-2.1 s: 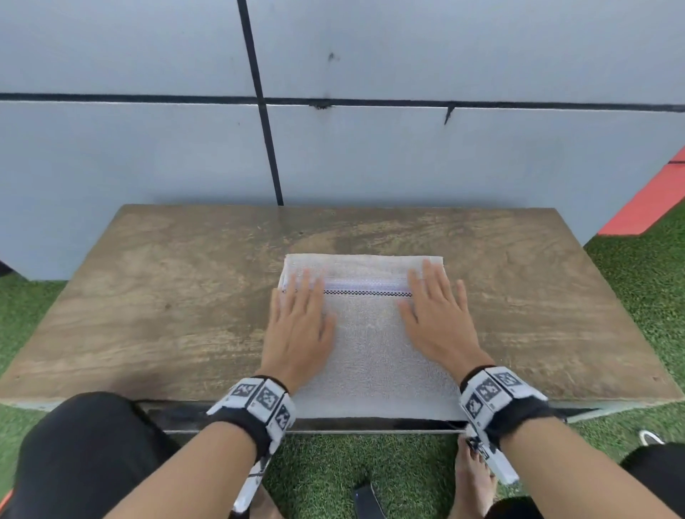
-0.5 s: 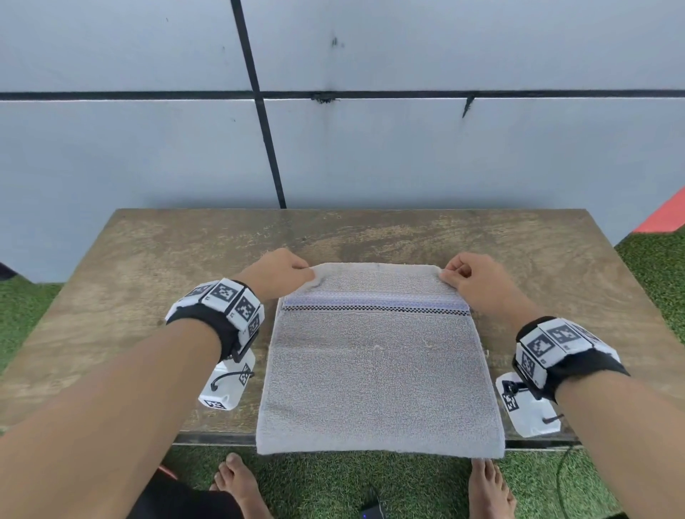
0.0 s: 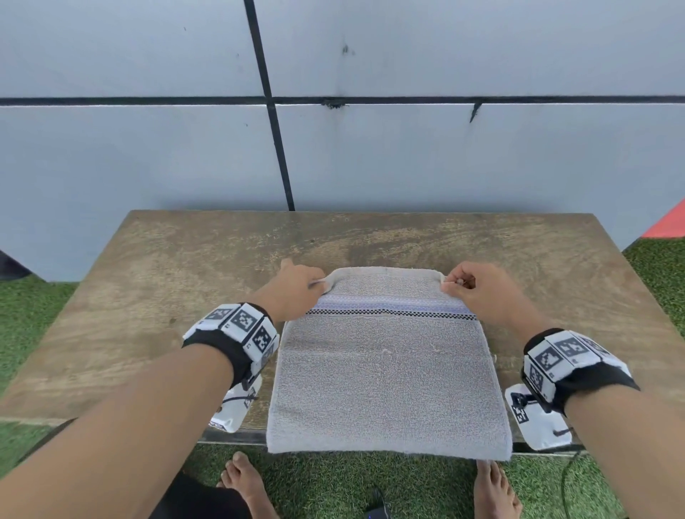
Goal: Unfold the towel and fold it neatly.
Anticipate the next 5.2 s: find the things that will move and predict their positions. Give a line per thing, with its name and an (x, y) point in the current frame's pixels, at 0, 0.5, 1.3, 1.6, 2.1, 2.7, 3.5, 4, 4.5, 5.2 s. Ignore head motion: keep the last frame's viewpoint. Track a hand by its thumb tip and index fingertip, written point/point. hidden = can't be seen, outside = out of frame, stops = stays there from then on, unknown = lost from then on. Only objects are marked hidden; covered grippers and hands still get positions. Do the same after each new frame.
light grey towel with checkered stripe: (387, 356) (389, 357) (387, 374) (386, 372) (386, 372) (387, 374) (417, 140) (379, 342) (378, 345) (376, 300)
left hand: (325, 280)/(319, 296) (328, 280)/(318, 292) (288, 315)/(273, 333) (287, 309)/(290, 318) (289, 306)/(290, 312) (284, 304)/(291, 290) (238, 107)/(256, 108) (276, 409)/(278, 408) (276, 401)/(274, 402) (290, 259)/(292, 263)
right hand: (441, 285)/(449, 290) (449, 280)/(455, 285) (471, 328)/(470, 330) (468, 321)/(466, 328) (475, 320)/(475, 321) (486, 311)/(490, 304) (602, 118)/(592, 111) (492, 401)/(500, 409) (496, 387)/(499, 395) (461, 264)/(458, 270)

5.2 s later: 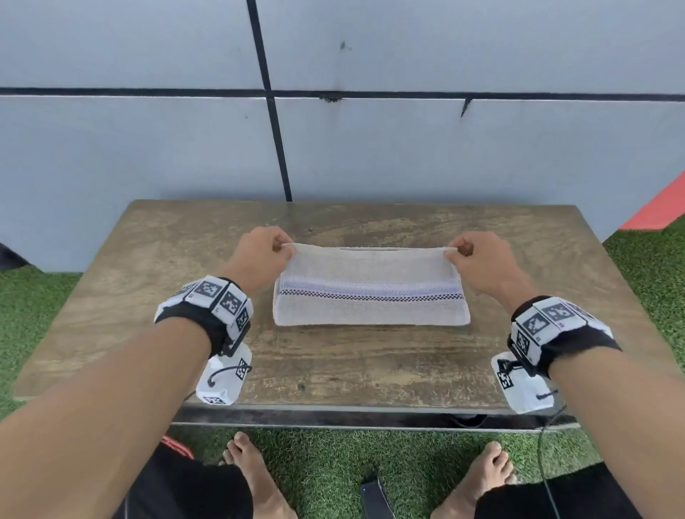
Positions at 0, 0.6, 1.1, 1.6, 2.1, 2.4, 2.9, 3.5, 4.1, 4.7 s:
light grey towel with checkered stripe: (371, 286) (369, 283) (369, 284) (369, 284) (369, 284) (369, 284) (367, 286) (370, 329) (399, 239) (400, 241)
left hand: (290, 248)/(292, 251) (293, 245)/(291, 249) (362, 280)/(363, 252) (317, 275)/(311, 248) (367, 305)/(361, 274) (322, 302)/(316, 273) (299, 305)/(271, 284) (294, 314)/(287, 316) (391, 168)/(376, 167) (338, 223)/(349, 216)
right hand: (452, 252)/(449, 258) (438, 248)/(438, 250) (370, 279)/(378, 250) (426, 273)/(437, 249) (373, 293)/(371, 264) (406, 297)/(412, 267) (434, 312)/(444, 287) (440, 338)/(453, 359) (455, 176)/(445, 163) (435, 244)/(433, 226)

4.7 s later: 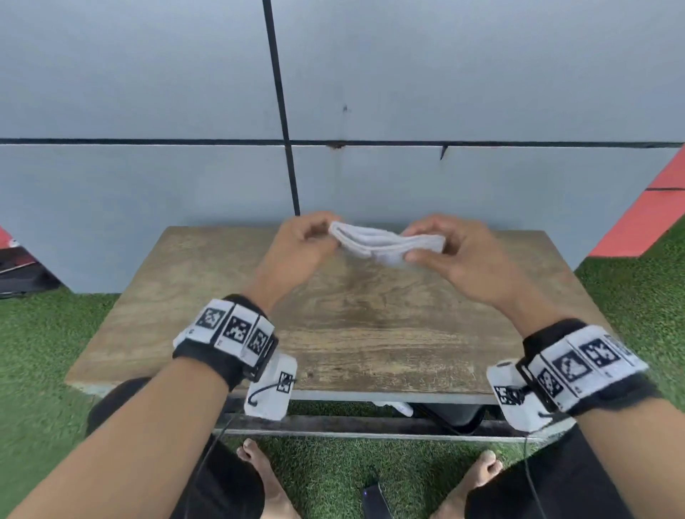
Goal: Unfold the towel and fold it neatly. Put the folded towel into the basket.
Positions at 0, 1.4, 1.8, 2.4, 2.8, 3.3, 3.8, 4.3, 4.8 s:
light grey towel with checkered stripe: (385, 244) (365, 333) (364, 330) (360, 329) (360, 329) (364, 334) (359, 336) (224, 293) outside
left hand: (341, 232)/(349, 227) (329, 304)/(329, 315) (328, 299)/(322, 311) (360, 319)/(356, 299) (358, 319)/(352, 294) (353, 320)/(333, 308) (346, 323)/(330, 341) (182, 268)/(210, 270) outside
right hand: (408, 243)/(406, 231) (385, 303)/(404, 315) (387, 302)/(391, 305) (365, 315)/(363, 295) (366, 315)/(368, 290) (374, 319)/(386, 291) (374, 317)/(384, 321) (238, 262)/(243, 251) outside/(1, 371)

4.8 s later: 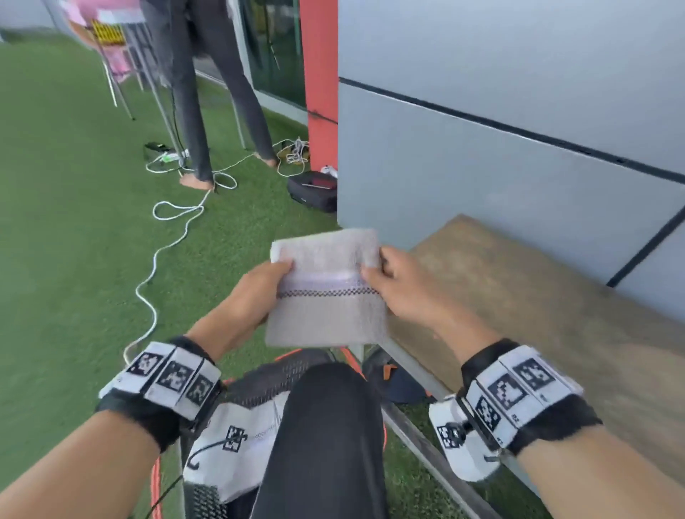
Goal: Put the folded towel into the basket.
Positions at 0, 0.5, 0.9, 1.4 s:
light grey towel with checkered stripe: (326, 288) (288, 400) (301, 406) (303, 410)
left hand: (290, 264)/(300, 277) (272, 399)/(261, 408) (291, 415)/(280, 416) (287, 423)/(278, 422)
right hand: (356, 267)/(357, 270) (307, 385)/(310, 356) (316, 401)/(312, 388) (319, 412)/(322, 394)

